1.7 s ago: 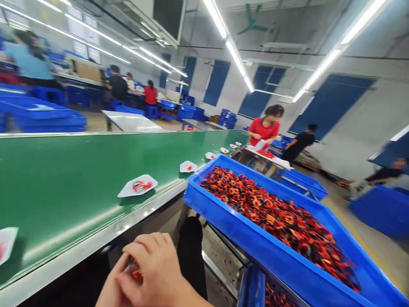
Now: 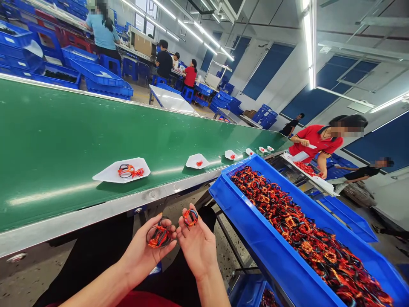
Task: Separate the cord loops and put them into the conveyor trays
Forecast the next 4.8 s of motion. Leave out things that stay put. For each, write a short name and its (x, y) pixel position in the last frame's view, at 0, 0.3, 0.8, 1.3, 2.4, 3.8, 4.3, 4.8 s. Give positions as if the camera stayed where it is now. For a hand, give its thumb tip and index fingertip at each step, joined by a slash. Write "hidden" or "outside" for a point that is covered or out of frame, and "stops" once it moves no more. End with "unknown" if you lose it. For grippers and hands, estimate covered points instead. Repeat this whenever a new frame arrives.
bunch of red and black cord loops: (158, 235) (156, 234) (150, 228) (149, 230) (156, 235) hidden (190, 247) (187, 244)
red and black cord loop: (190, 217) (189, 217) (187, 168) (171, 165) (171, 165) hidden hidden hidden
left hand: (164, 218)/(169, 223) (162, 217)/(166, 220) (156, 211)/(160, 215) (155, 208)/(161, 215) (166, 221)/(169, 225) unknown
right hand: (198, 218)/(193, 206) (196, 216)/(190, 207) (187, 171)/(188, 163) (151, 247)/(148, 232) (183, 216)/(176, 224) unknown

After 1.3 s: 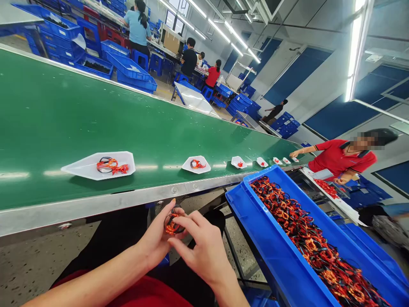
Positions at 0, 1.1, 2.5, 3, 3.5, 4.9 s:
bunch of red and black cord loops: (173, 223) (177, 228) hidden (203, 246) (201, 243) (183, 223)
left hand: (177, 203)/(182, 211) (188, 217)/(189, 222) unknown
right hand: (177, 240)/(175, 225) (203, 216)/(196, 222) unknown

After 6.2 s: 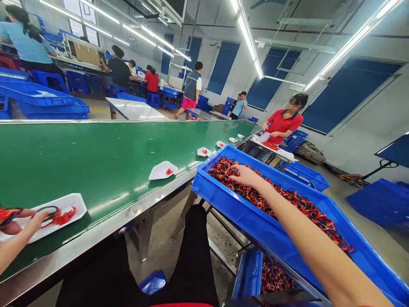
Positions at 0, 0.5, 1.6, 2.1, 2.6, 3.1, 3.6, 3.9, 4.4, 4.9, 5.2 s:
bunch of red and black cord loops: (95, 230) (86, 228) hidden hidden hidden hidden hidden hidden hidden hidden hidden
bunch of red and black cord loops: hidden (221, 170) (56, 233) (58, 258) (68, 270) (38, 291) (22, 300) (51, 299) (69, 287) (70, 285) (73, 289)
red and black cord loop: hidden hidden hidden hidden (86, 224) (61, 233) outside stops
red and black cord loop: hidden hidden hidden hidden hidden hidden hidden outside (101, 231) (84, 214) (70, 201)
right hand: (228, 175)/(230, 167) (219, 173)/(221, 171) (32, 252)/(38, 213) (74, 228)/(72, 230) (118, 213)/(116, 216) (99, 215)/(97, 224) (34, 253)/(24, 250) (60, 247)/(54, 256) (124, 224)/(123, 224) unknown

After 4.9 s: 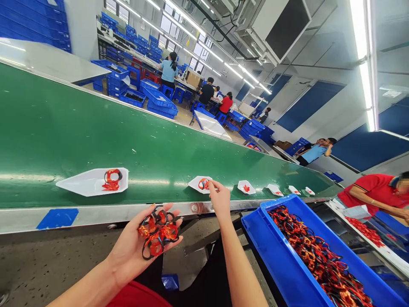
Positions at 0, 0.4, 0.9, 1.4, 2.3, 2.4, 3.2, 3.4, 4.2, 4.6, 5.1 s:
bunch of red and black cord loops: (158, 232) (161, 237) (170, 245) (171, 246) (168, 241) (168, 242) (168, 250) (168, 249) (167, 247) (167, 246) (165, 240)
red and black cord loop: (200, 194) (198, 181) stops
red and black cord loop: hidden hidden (201, 217) (201, 221) (218, 185) (207, 182) stops
red and black cord loop: hidden hidden hidden hidden hidden hidden (218, 229) (216, 226) (224, 226) (222, 214) (230, 186)
left hand: (159, 209)/(169, 205) (167, 213)/(177, 208) (175, 219)/(184, 215) (174, 221)/(184, 217) (172, 217)/(183, 214) (173, 218)/(183, 214) (179, 221)/(187, 220) unknown

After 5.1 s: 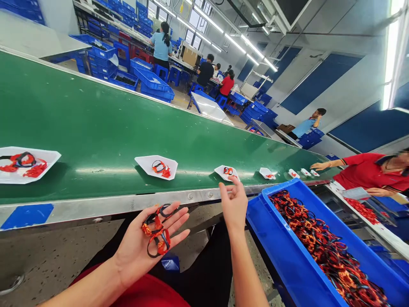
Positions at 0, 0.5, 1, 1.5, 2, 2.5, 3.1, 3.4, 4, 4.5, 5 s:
bunch of red and black cord loops: (157, 232) (158, 223) (158, 224) (160, 225) (168, 235) (168, 229) (175, 212) (177, 213) (174, 211) (174, 214) (173, 215)
red and black cord loop: hidden (211, 233) (209, 229) (206, 228) (234, 182) (248, 174) (242, 173) stops
red and black cord loop: hidden hidden hidden hidden hidden hidden (184, 224) (191, 226) (208, 221) (205, 222) (240, 208)
left hand: (163, 208)/(176, 203) (166, 211)/(179, 205) (167, 211)/(179, 206) (170, 212)/(182, 207) (179, 215)/(183, 218) (175, 214)/(182, 215) (175, 207)/(188, 207) (176, 210)/(192, 208) (180, 216)/(188, 210) (185, 222)/(189, 213) (188, 226)/(193, 219)
right hand: (223, 185)/(229, 178) (202, 226)/(196, 232) (203, 225)/(197, 226) (199, 226)/(196, 230) (232, 181)/(229, 183) (239, 172)/(244, 169) (187, 232)/(189, 214) (190, 232)/(190, 216) (210, 226)/(200, 226) (208, 228)/(202, 237) (230, 210)/(223, 209)

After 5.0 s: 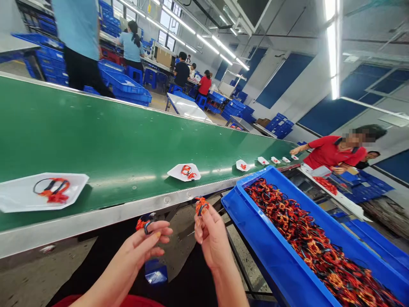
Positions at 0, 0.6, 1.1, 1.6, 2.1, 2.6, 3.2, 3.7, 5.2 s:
bunch of red and black cord loops: (144, 225) (157, 215) (155, 218) (156, 217) (163, 198) hidden hidden hidden hidden
red and black cord loop: (201, 206) (243, 159) (236, 159) stops
bunch of red and black cord loops: hidden hidden hidden (252, 189) (236, 178) (158, 212) (150, 225) (152, 222) (154, 227)
red and black cord loop: hidden hidden hidden hidden hidden hidden (181, 199) (179, 216) (176, 215)
left hand: (162, 234)/(169, 225) (163, 225)/(165, 205) (159, 224)/(164, 203) (160, 223)/(166, 203) (169, 200)/(183, 197) (152, 194)/(160, 193) (161, 202)/(162, 209) (171, 215)/(172, 211) (168, 213)/(171, 220)
right hand: (203, 208)/(198, 209) (239, 155)/(242, 157) (258, 172)/(261, 178) (249, 192)/(250, 187) (235, 174)/(228, 173) (145, 221)/(150, 192) (191, 199)/(186, 188) (188, 205)/(177, 210) (182, 216)/(179, 208)

